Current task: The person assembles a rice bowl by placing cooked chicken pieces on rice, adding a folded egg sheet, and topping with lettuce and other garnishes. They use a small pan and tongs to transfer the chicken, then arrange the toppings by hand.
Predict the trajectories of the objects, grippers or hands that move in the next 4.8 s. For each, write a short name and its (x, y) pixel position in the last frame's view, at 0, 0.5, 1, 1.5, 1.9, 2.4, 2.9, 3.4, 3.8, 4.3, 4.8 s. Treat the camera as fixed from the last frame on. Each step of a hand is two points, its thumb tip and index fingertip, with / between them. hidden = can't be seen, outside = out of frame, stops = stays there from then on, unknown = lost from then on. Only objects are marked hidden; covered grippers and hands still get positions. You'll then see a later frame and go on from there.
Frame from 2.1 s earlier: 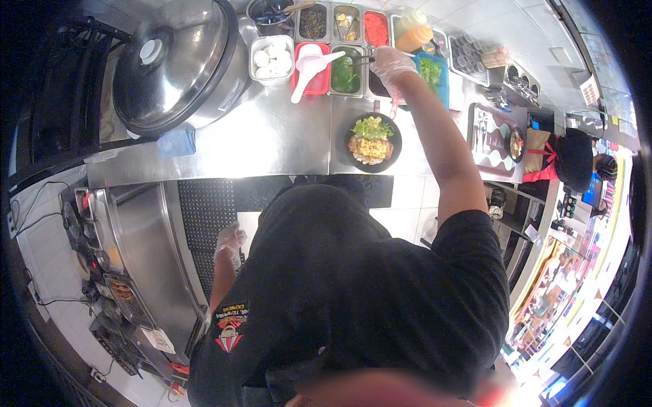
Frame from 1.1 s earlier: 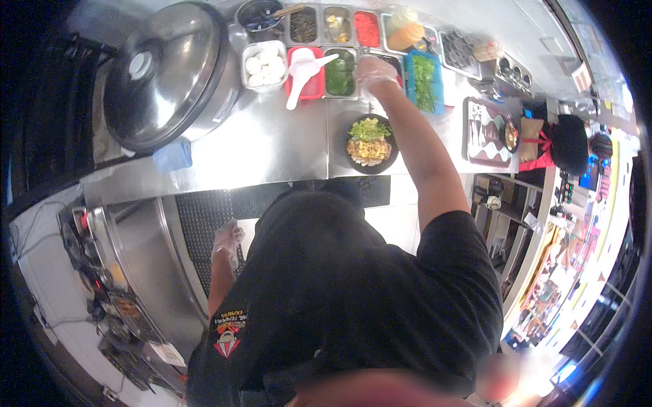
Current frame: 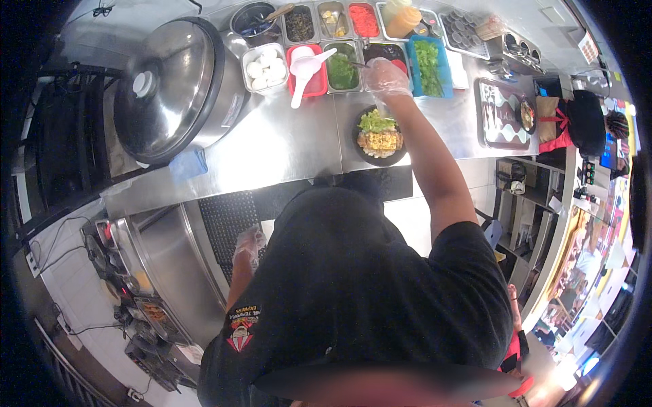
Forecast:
small metal tongs: (361, 65) (365, 66) (353, 59) (362, 62) (366, 60) (354, 62) (360, 50) (364, 64) (364, 69) (365, 68) (370, 70)
right hand: (363, 70)/(371, 72) (368, 71)/(373, 72) (355, 64)/(366, 66) (365, 65)/(374, 66) (370, 64)/(374, 66) (357, 65)/(368, 67) (364, 55)/(371, 58) (367, 66)/(373, 68) (368, 74)/(372, 71) stops

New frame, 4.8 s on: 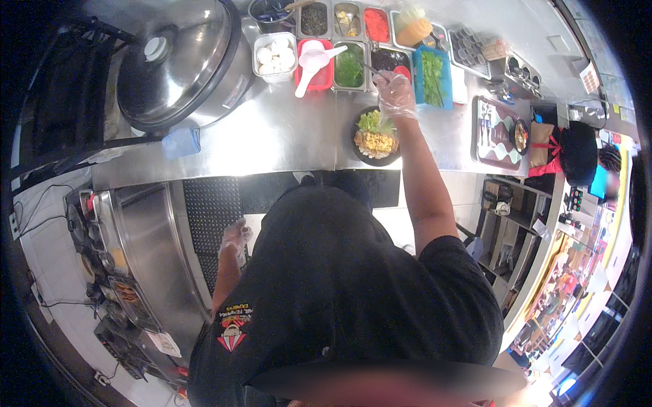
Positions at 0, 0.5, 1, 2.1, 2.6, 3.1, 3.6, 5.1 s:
small metal tongs: (376, 72) (396, 142) (391, 148) (392, 153) (396, 158) (402, 145) (398, 141) (395, 150)
left hand: (241, 219)/(245, 222) (244, 213)/(246, 220) (240, 201)/(244, 208) (243, 205)/(245, 212) stops
right hand: (377, 76)/(379, 76) (398, 150)/(402, 145) (395, 160)/(399, 156) (396, 162)/(401, 154) (402, 165)/(406, 162) (404, 152)/(411, 150) (402, 148)/(407, 144) (401, 159)/(406, 154)

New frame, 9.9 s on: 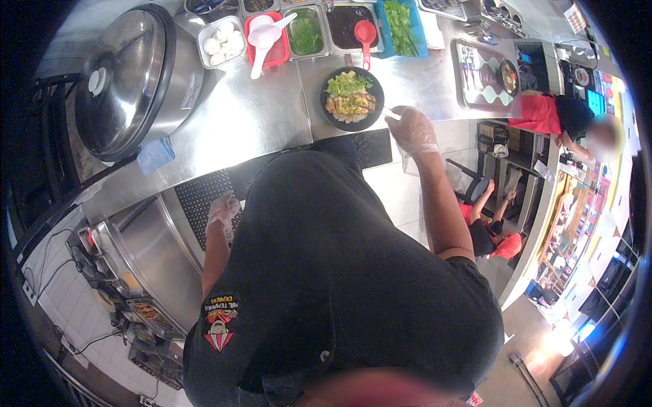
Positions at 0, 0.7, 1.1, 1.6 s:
small metal tongs: (380, 109) (394, 86) hidden hidden
black bowl of rice, chicken, egg and lettuce: (352, 99) (352, 99) (352, 99) (379, 107)
left hand: (229, 192)/(232, 198) (221, 196)/(227, 199) (227, 190)/(227, 191) (222, 185)/(224, 181)
right hand: (388, 116)/(395, 111) (388, 88)/(387, 89) (356, 126)/(354, 118) (376, 130)/(369, 127)

